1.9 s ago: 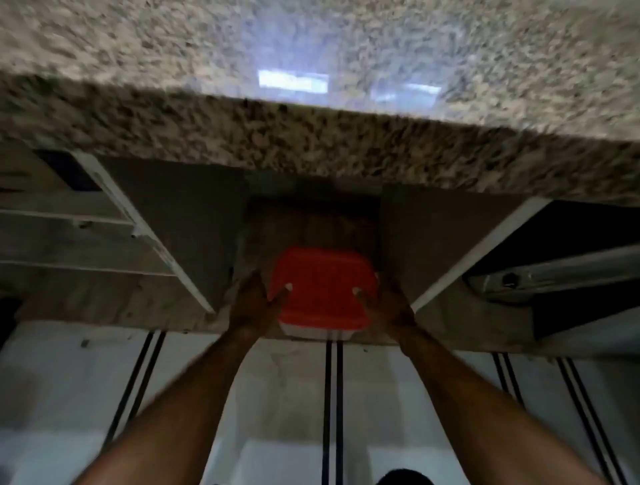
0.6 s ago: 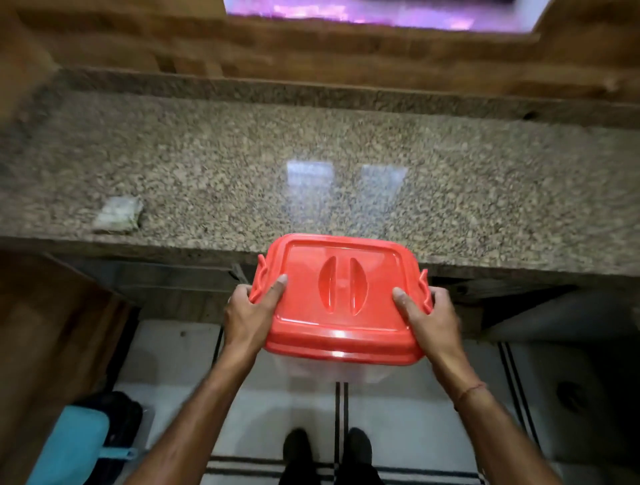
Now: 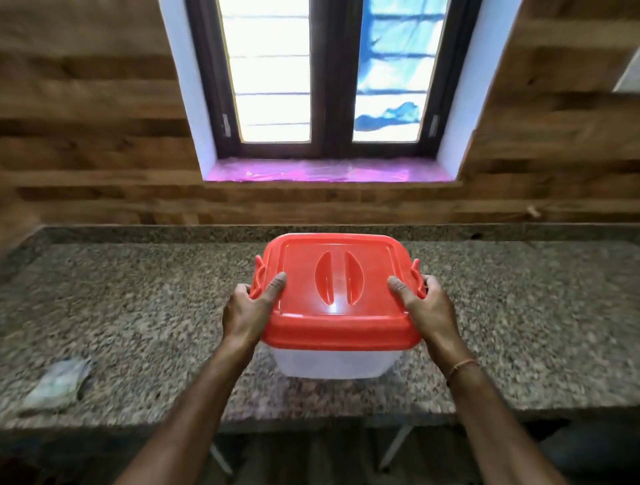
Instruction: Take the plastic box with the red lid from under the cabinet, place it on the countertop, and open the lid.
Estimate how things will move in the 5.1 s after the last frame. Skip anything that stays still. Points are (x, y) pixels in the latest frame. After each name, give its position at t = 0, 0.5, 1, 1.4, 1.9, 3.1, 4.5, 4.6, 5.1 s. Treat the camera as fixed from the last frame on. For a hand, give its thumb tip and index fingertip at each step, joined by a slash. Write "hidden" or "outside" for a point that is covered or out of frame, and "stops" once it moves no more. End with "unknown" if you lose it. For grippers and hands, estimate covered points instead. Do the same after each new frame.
clear plastic box: (336, 360) (375, 302) (377, 301) (373, 311) (372, 316) (371, 316) (381, 279) (382, 279) (388, 276)
red plastic lid: (339, 288) (377, 244) (378, 243) (374, 251) (377, 257) (374, 254) (488, 297) (483, 305) (475, 317)
left hand: (281, 272)/(266, 291) (332, 239)/(316, 252) (319, 226)/(320, 257) (305, 245)/(309, 262) (337, 244)/(321, 240) (334, 245)/(309, 236) (453, 270)/(436, 282) (453, 269)/(435, 282) (454, 270)/(442, 283)
right hand: (390, 275)/(406, 276) (414, 242)/(423, 246) (416, 230)/(424, 248) (417, 234)/(423, 253) (440, 246)/(431, 264) (423, 249)/(446, 245) (524, 296)/(528, 287) (516, 304)/(522, 294) (512, 320)/(522, 311)

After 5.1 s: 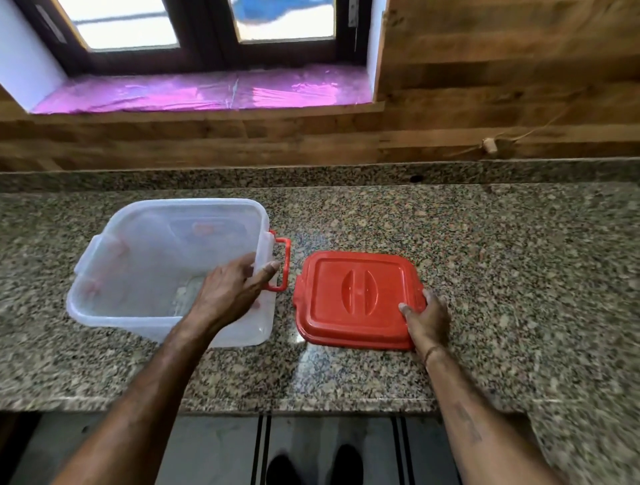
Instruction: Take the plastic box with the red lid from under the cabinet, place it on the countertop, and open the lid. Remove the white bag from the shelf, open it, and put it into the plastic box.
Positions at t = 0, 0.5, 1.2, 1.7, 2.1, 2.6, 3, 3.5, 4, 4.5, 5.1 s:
red plastic lid: (359, 298) (357, 299) (303, 294) stops
white plastic zip bag: hidden hidden outside outside outside outside outside outside outside outside (18, 313)
left hand: (275, 261)/(264, 276) (278, 261)/(258, 242) outside outside unknown
right hand: (402, 304)/(424, 290) (381, 280)/(399, 264) outside outside outside unknown

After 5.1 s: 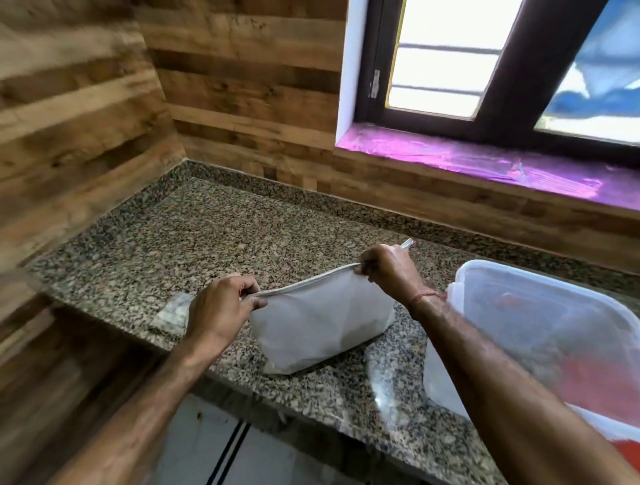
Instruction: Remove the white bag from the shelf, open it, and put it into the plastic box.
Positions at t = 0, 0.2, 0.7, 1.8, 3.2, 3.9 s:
left hand: (270, 299)/(259, 299) (251, 301)/(244, 301) (253, 261)/(253, 263) (317, 304)/(297, 287) (265, 322)/(247, 320) (269, 369)/(254, 339)
right hand: (357, 270)/(367, 273) (327, 280)/(333, 281) (234, 302)/(248, 309) (344, 274)/(344, 280) (405, 233)/(399, 248) (409, 271)/(391, 256)

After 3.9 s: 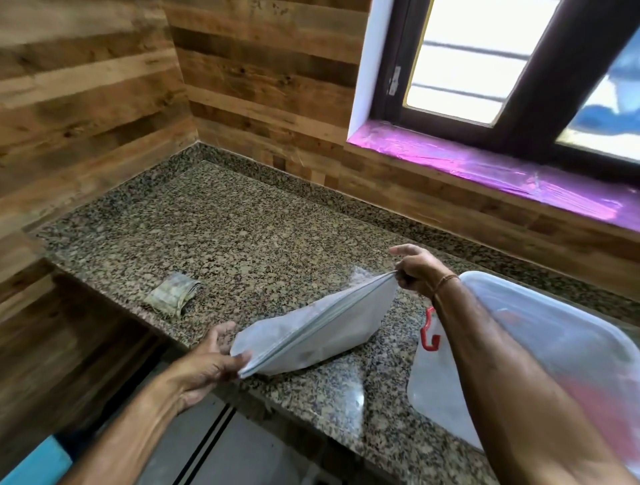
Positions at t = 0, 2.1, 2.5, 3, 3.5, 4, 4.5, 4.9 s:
white plastic zip bag: (318, 328) (306, 341) (305, 329) (416, 228) (561, 292) (572, 323) (553, 325) (547, 335)
left hand: (253, 358)/(244, 327) (273, 313)/(287, 338) (279, 313)/(285, 328) (382, 190)/(385, 215) (532, 273)/(506, 253) (512, 315)/(504, 273) (495, 295)/(473, 273) (498, 304)/(479, 273)
right hand: (408, 276)/(392, 259) (364, 308)/(368, 311) (356, 292)/(364, 299) (496, 210)/(495, 210) outside/(632, 283) outside (630, 308)/outside (631, 320)/outside

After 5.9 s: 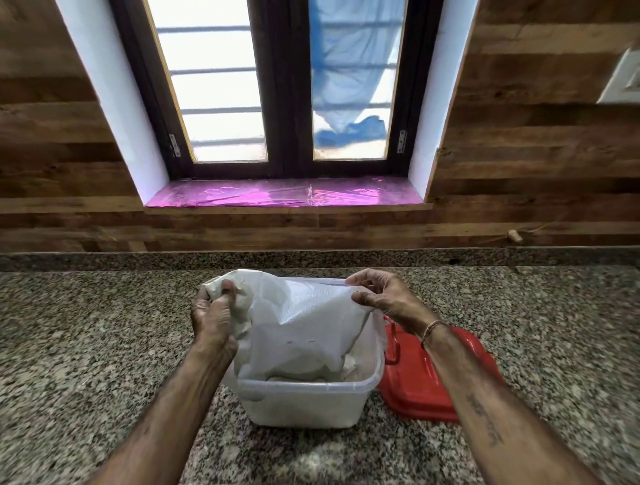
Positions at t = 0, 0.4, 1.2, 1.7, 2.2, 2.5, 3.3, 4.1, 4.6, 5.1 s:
white plastic zip bag: (298, 328) (295, 323) (298, 312) (294, 304) (298, 310) (308, 306) (302, 307) (299, 310) (304, 313) (291, 309)
left hand: (234, 277)/(229, 289) (229, 283)/(225, 286) (315, 261)/(304, 260) (287, 248)/(283, 257) (360, 215)/(350, 217) (347, 213)/(343, 214) (319, 227)/(317, 234) (316, 219)/(313, 227) (334, 237)/(331, 241) (304, 253)/(291, 256)
right hand: (352, 298)/(348, 286) (349, 288)/(354, 287) (337, 247)/(339, 251) (352, 276)/(351, 272) (342, 273)/(349, 271) (347, 272)/(355, 272) (348, 248)/(344, 236) (326, 259)/(336, 217) (336, 249)/(338, 245) (335, 248)/(339, 250)

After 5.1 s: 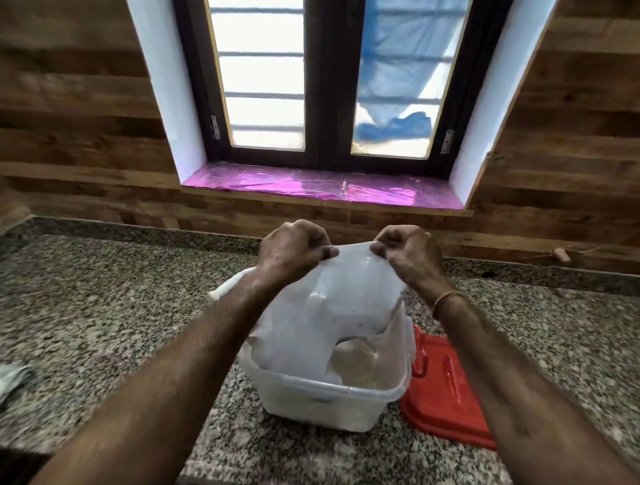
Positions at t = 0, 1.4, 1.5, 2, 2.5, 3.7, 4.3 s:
white plastic zip bag: (318, 305) (307, 301) (306, 301) (302, 301) (307, 300) (313, 296) (313, 314)
left hand: (338, 249)/(323, 251) (283, 258)/(258, 197) (289, 265)/(292, 218) (280, 278)/(278, 269) (277, 304)/(260, 310) (277, 280)/(248, 238) (296, 278)/(288, 261)
right hand: (370, 247)/(374, 250) (321, 244)/(334, 251) (320, 245)/(331, 251) (299, 237)/(305, 234) (307, 231)/(317, 241) (337, 228)/(351, 243) (315, 249)/(327, 259)

